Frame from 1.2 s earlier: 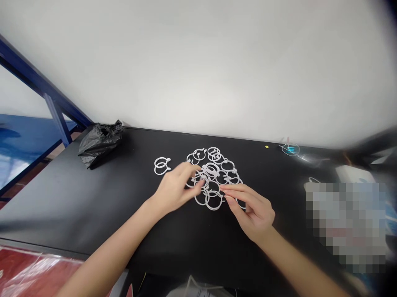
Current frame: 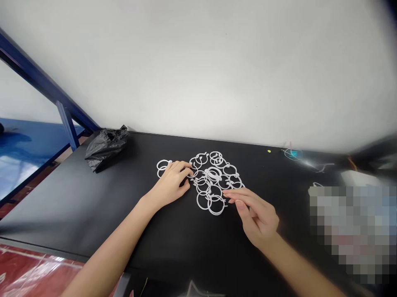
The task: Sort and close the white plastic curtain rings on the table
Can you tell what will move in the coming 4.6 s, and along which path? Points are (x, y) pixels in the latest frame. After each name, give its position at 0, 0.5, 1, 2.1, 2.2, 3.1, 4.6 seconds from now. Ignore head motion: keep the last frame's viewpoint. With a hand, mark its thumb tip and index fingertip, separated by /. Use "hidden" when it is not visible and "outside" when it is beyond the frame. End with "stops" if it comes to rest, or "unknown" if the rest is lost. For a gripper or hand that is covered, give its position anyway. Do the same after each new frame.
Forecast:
white plastic curtain ring: hidden (195, 176) (193, 173) (211, 196) (212, 197) (212, 196) (165, 166)
left hand: (187, 178)/(192, 178) (195, 180)/(198, 182) (192, 177)/(197, 181) (221, 208)/(219, 186) (220, 207)/(218, 188) (219, 206)/(216, 188) (193, 178)/(198, 170)
right hand: (236, 201)/(227, 199) (237, 201)/(226, 199) (237, 201)/(227, 199) (225, 199)/(219, 195) (224, 200)/(219, 196) (222, 204)/(224, 193) (230, 200)/(226, 198)

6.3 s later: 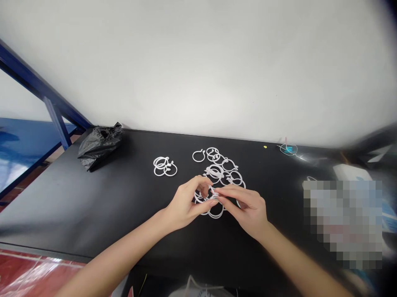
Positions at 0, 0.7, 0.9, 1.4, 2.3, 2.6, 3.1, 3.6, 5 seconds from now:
white plastic curtain ring: (205, 195) (206, 194) (206, 195) (206, 195) (165, 161) (170, 163) stops
white plastic curtain ring: (198, 156) (198, 156) (198, 156) (198, 156) (198, 156) (198, 156) (198, 155) (201, 167) (214, 183)
left hand: (215, 199)/(212, 188) (215, 200)/(211, 189) (217, 200)/(212, 188) (218, 205)/(213, 188) (177, 162)/(170, 158) (175, 162)/(168, 160) (210, 157)/(210, 147) (201, 169)/(209, 159) (221, 193)/(221, 176)
right hand: (220, 198)/(214, 192) (223, 198)/(213, 194) (222, 198)/(212, 194) (224, 199)/(218, 191) (227, 196)/(220, 193) (228, 196)/(221, 193) (235, 190)/(227, 187) (236, 189)/(228, 187) (228, 188)/(227, 185)

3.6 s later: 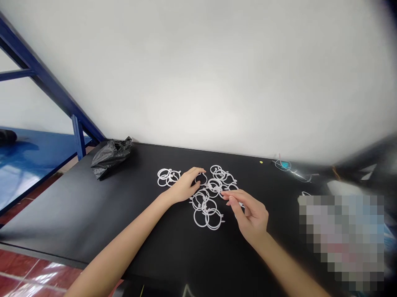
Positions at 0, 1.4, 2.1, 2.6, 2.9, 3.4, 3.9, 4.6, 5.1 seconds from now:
white plastic curtain ring: (200, 178) (211, 191) (211, 194) (195, 178) (172, 174) (175, 174) stops
white plastic curtain ring: hidden hidden hidden hidden (197, 201) (197, 201) (197, 200) (208, 189) (212, 187)
left hand: (200, 180)/(208, 172) (218, 203)/(218, 187) (216, 205)/(218, 191) (202, 186)/(201, 176) (178, 180)/(178, 172) (179, 181)/(178, 169) (201, 199)/(210, 196) (205, 188)/(209, 188) (211, 190)/(212, 186)
right hand: (231, 199)/(224, 196) (224, 199)/(223, 195) (225, 201)/(223, 200) (225, 199)/(225, 187) (226, 199)/(223, 191) (227, 198)/(223, 194) (228, 196)/(222, 195) (226, 197)/(221, 194) (221, 198)/(221, 187)

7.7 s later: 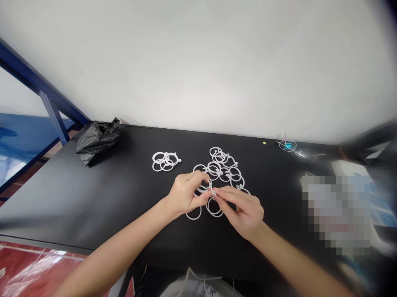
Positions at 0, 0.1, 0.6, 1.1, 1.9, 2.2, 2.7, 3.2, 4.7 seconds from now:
white plastic curtain ring: (203, 186) (203, 186) (201, 184) (168, 153) (168, 158) stops
white plastic curtain ring: (200, 170) (200, 170) (200, 170) (200, 170) (200, 170) (200, 172) (210, 175) (209, 183) (178, 152)
left hand: (213, 191)/(211, 186) (212, 188)/(210, 186) (217, 193)/(208, 181) (182, 153)/(175, 149) (190, 161)/(193, 159) (198, 179)/(210, 171) (208, 171)/(208, 168) (210, 174)/(213, 171) (184, 155)/(180, 147)
right hand: (218, 198)/(212, 193) (218, 198)/(212, 192) (217, 198)/(215, 185) (223, 188)/(217, 181) (230, 183)/(225, 180) (229, 183)/(222, 180) (220, 184)/(217, 178) (221, 190)/(217, 189) (228, 183)/(226, 177)

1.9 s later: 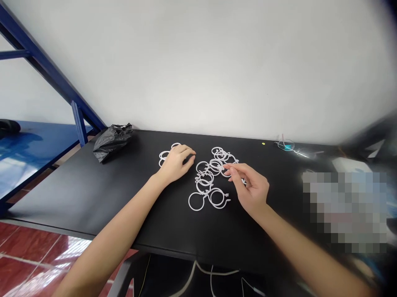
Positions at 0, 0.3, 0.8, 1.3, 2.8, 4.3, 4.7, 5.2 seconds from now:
white plastic curtain ring: (203, 167) (204, 169) (213, 167) (212, 172) (183, 151) (191, 153) stops
white plastic curtain ring: hidden hidden hidden hidden (205, 179) (213, 167) (212, 164) (204, 159)
white plastic curtain ring: hidden hidden hidden hidden hidden (210, 177) (215, 171) (216, 169)
left hand: (194, 158)/(197, 157) (201, 174)/(213, 167) (211, 163)/(211, 162) (212, 163)/(215, 163) (188, 154)/(185, 146) (210, 164)/(213, 168) (208, 159)/(211, 162) (201, 153)/(200, 160)
right hand: (231, 172)/(226, 168) (230, 172)/(223, 169) (221, 174)/(219, 168) (223, 178)/(219, 175) (229, 172)/(227, 165) (216, 179)/(218, 167) (217, 179)/(219, 165) (222, 176)/(220, 176)

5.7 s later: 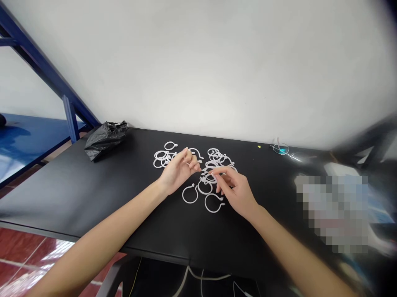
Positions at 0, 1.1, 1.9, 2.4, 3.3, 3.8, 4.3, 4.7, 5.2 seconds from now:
white plastic curtain ring: (194, 155) (206, 169) (206, 173) (203, 175) (202, 174) (205, 176) (202, 181) (178, 156) (184, 155)
white plastic curtain ring: (212, 172) (217, 177) (219, 175) (219, 169) hidden hidden hidden hidden hidden
left hand: (190, 147)/(184, 164) (204, 160)/(213, 168) (207, 165)/(216, 176) (208, 167)/(211, 183) (204, 162)/(207, 176) (210, 174)/(211, 168) (214, 182)/(208, 178) (189, 160)/(184, 152) (196, 172)/(204, 170)
right hand: (216, 176)/(212, 177) (226, 164)/(225, 167) (230, 163)/(229, 161) (228, 163)/(225, 162) (214, 182)/(212, 169) (214, 182)/(209, 181) (213, 184)/(210, 182) (225, 173)/(223, 165) (228, 173)/(225, 167)

